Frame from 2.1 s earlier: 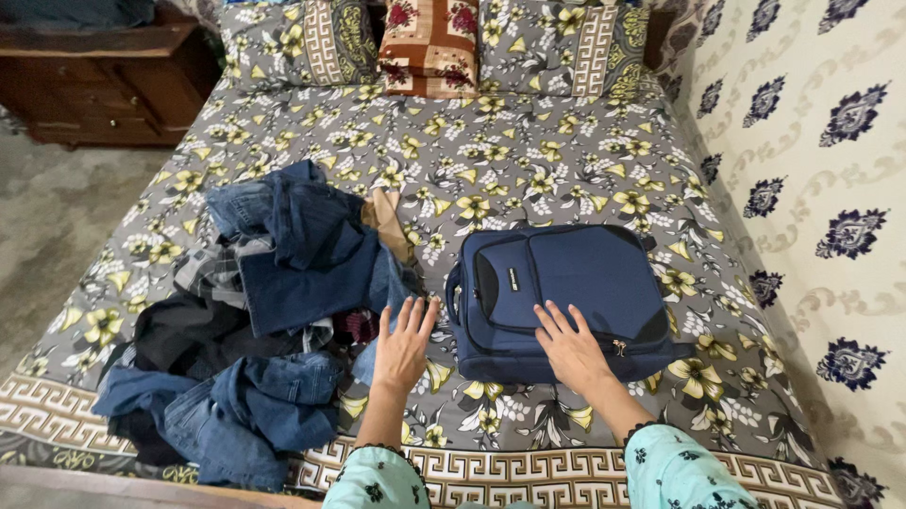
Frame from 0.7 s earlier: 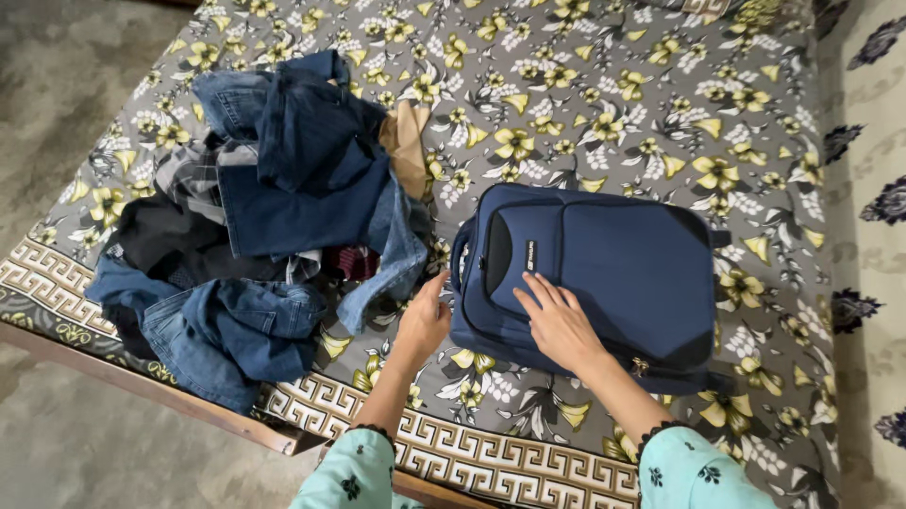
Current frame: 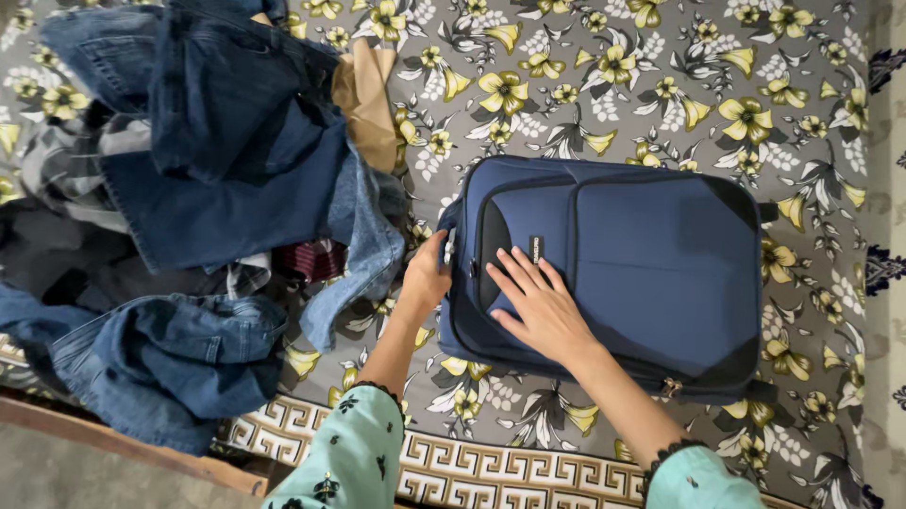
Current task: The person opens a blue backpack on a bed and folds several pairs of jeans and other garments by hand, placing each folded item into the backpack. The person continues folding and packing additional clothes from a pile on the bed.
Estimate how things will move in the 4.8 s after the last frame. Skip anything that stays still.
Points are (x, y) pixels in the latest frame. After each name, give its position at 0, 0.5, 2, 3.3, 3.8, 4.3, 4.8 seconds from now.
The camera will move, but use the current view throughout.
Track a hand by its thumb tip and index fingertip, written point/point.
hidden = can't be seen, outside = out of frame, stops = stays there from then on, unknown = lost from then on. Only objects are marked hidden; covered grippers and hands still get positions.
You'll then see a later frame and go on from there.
blue fabric suitcase-style backpack: (606, 276) (605, 273) (598, 264) (595, 274) (592, 270) (574, 270) (566, 276)
left hand: (442, 266)/(442, 228) (443, 256)/(448, 248) (447, 302)/(438, 304) (461, 317)/(447, 318) (456, 312)/(443, 314) (450, 311)/(418, 289) (657, 362)/(674, 305)
right hand: (495, 316)/(491, 266) (488, 319)/(491, 263) (434, 368)/(443, 343) (472, 370)/(476, 376) (615, 395)/(627, 402) (699, 405)/(714, 410) (741, 382)/(751, 380)

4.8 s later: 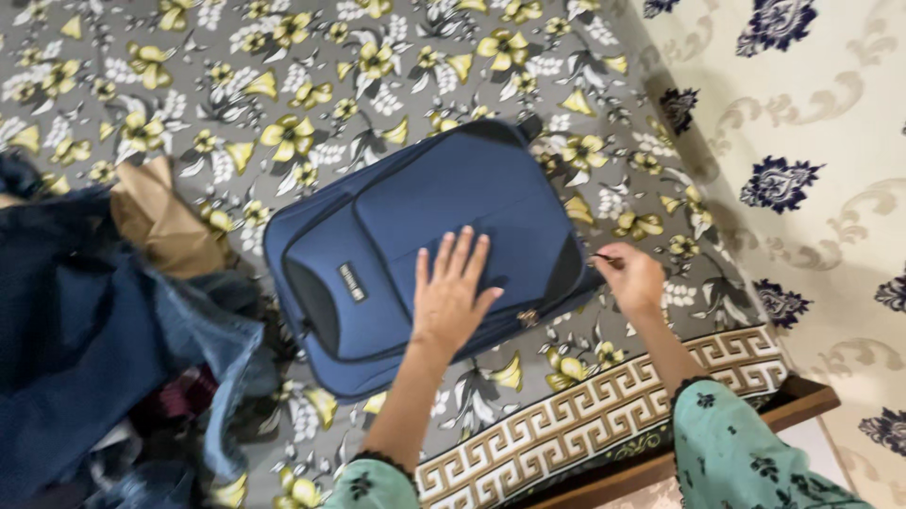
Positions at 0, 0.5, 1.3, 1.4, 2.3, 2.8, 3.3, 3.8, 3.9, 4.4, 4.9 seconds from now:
blue fabric suitcase-style backpack: (429, 254) (419, 262) (434, 257) (435, 257) (439, 253) (447, 250) (433, 250) (440, 271) (447, 266) (450, 254) (453, 230)
left hand: (500, 289)/(482, 235) (566, 242)/(559, 202) (563, 153)/(537, 122) (560, 146)/(533, 118) (519, 120)/(508, 99) (422, 190)/(418, 163) (341, 243)/(283, 233) (296, 277)/(287, 290) (291, 279)/(289, 292) (251, 236)/(281, 240) (216, 175)/(253, 166)
right hand: (596, 258)/(603, 251) (579, 198)/(584, 191) (543, 118)/(541, 110) (539, 113)/(538, 106) (524, 109)/(520, 101) (552, 178)/(561, 175) (539, 207)/(559, 204) (549, 237)/(558, 236) (563, 228)/(564, 238) (588, 134)/(571, 122) (536, 114)/(544, 97)

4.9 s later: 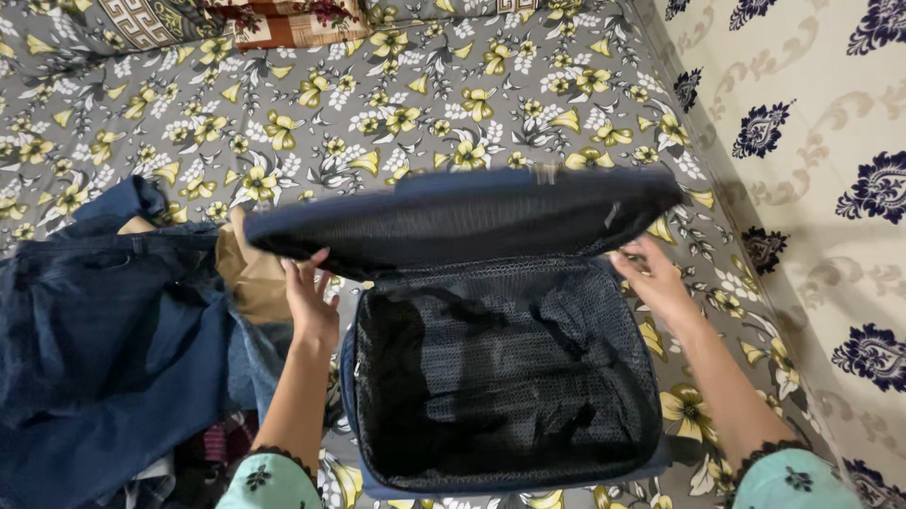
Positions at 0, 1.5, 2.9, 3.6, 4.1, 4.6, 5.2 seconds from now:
blue fabric suitcase-style backpack: (503, 353) (507, 377) (521, 401) (559, 378) stops
left hand: (284, 263)/(321, 254) (369, 371)/(347, 350) (362, 454)/(349, 423) outside/(345, 508) outside outside outside
right hand: (615, 258)/(625, 238) (643, 374)/(653, 348) (621, 410)/(612, 393) (501, 492)/(501, 473) (378, 490)/(384, 442) (274, 507)/(282, 457) outside

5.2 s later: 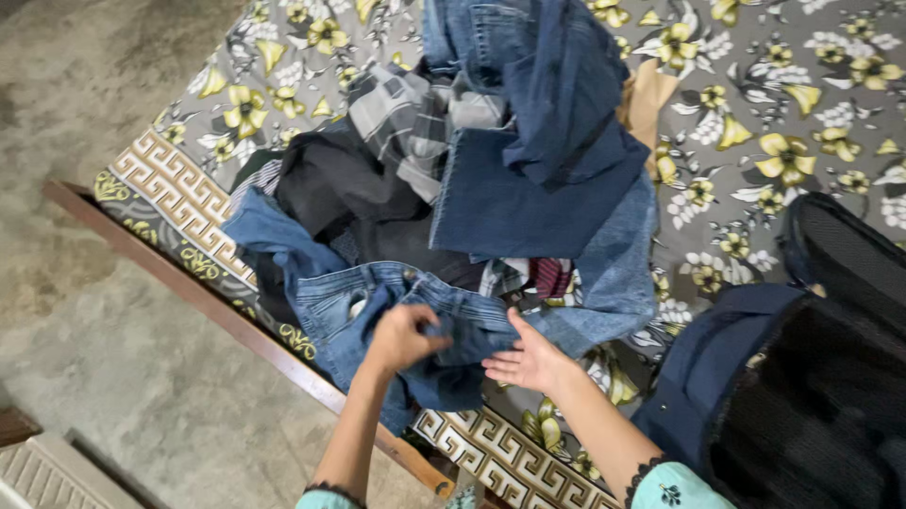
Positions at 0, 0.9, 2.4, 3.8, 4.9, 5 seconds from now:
medium-blue denim jeans: (396, 339) (426, 360) (735, 449) outside (859, 476) (905, 490)
left hand: (449, 342)/(434, 325) (341, 313)/(315, 328) (629, 211)/(620, 224) outside (735, 507)/(715, 436) outside
right hand: (515, 314)/(516, 348) (526, 343)/(506, 347) outside outside outside outside

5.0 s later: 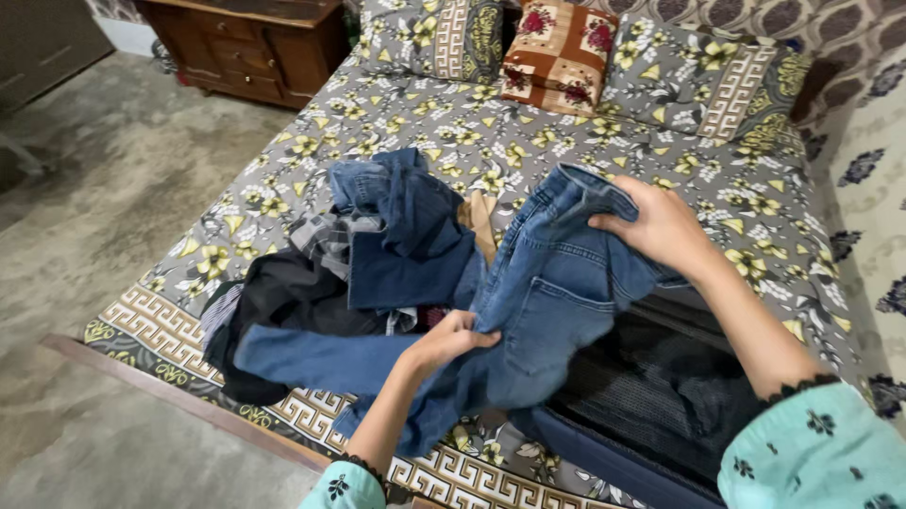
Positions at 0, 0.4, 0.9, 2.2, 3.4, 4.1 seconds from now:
medium-blue denim jeans: (538, 300) (556, 350) (533, 327) (519, 323) (592, 299) (512, 282)
left hand: (499, 337)/(500, 332) (541, 312)/(548, 315) (506, 255)/(513, 249) (504, 279)/(498, 260) (503, 261)/(488, 238) (499, 307)/(490, 291)
right hand: (590, 224)/(601, 197) (607, 264)/(624, 230) (617, 297)/(568, 316) (567, 322)/(584, 256) (613, 224)/(601, 213) (532, 204)/(516, 209)

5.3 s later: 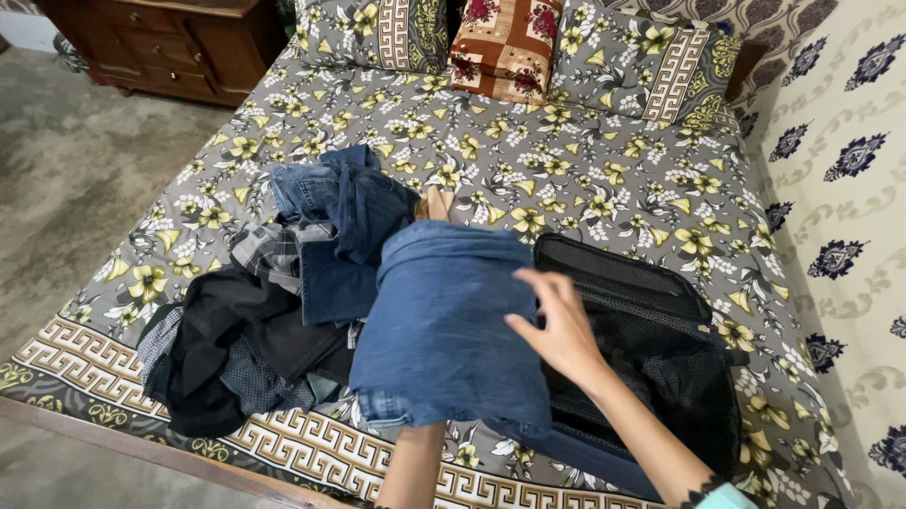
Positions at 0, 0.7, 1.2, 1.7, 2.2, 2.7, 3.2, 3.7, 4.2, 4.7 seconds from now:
medium-blue denim jeans: (453, 328) (479, 313) (523, 332) (535, 342) (548, 332) (549, 291) (482, 286) (506, 333) (513, 359) (507, 349)
left hand: (439, 319)/(434, 298) (506, 289)/(477, 247) (554, 255)/(536, 235) (487, 226)/(483, 226) (487, 265)/(481, 259) (455, 310)/(461, 293) (463, 321)/(475, 305) (450, 342)/(466, 325) (435, 337)/(456, 324) (455, 319)/(484, 317)
right hand: (504, 316)/(518, 269) (557, 288)/(534, 273) (555, 320)/(541, 276) (571, 322)/(555, 288) (602, 310)/(582, 316) (616, 273)/(585, 274) (545, 263)/(511, 266) (591, 235)/(571, 237) (585, 269)/(564, 261) (560, 283)/(556, 277)

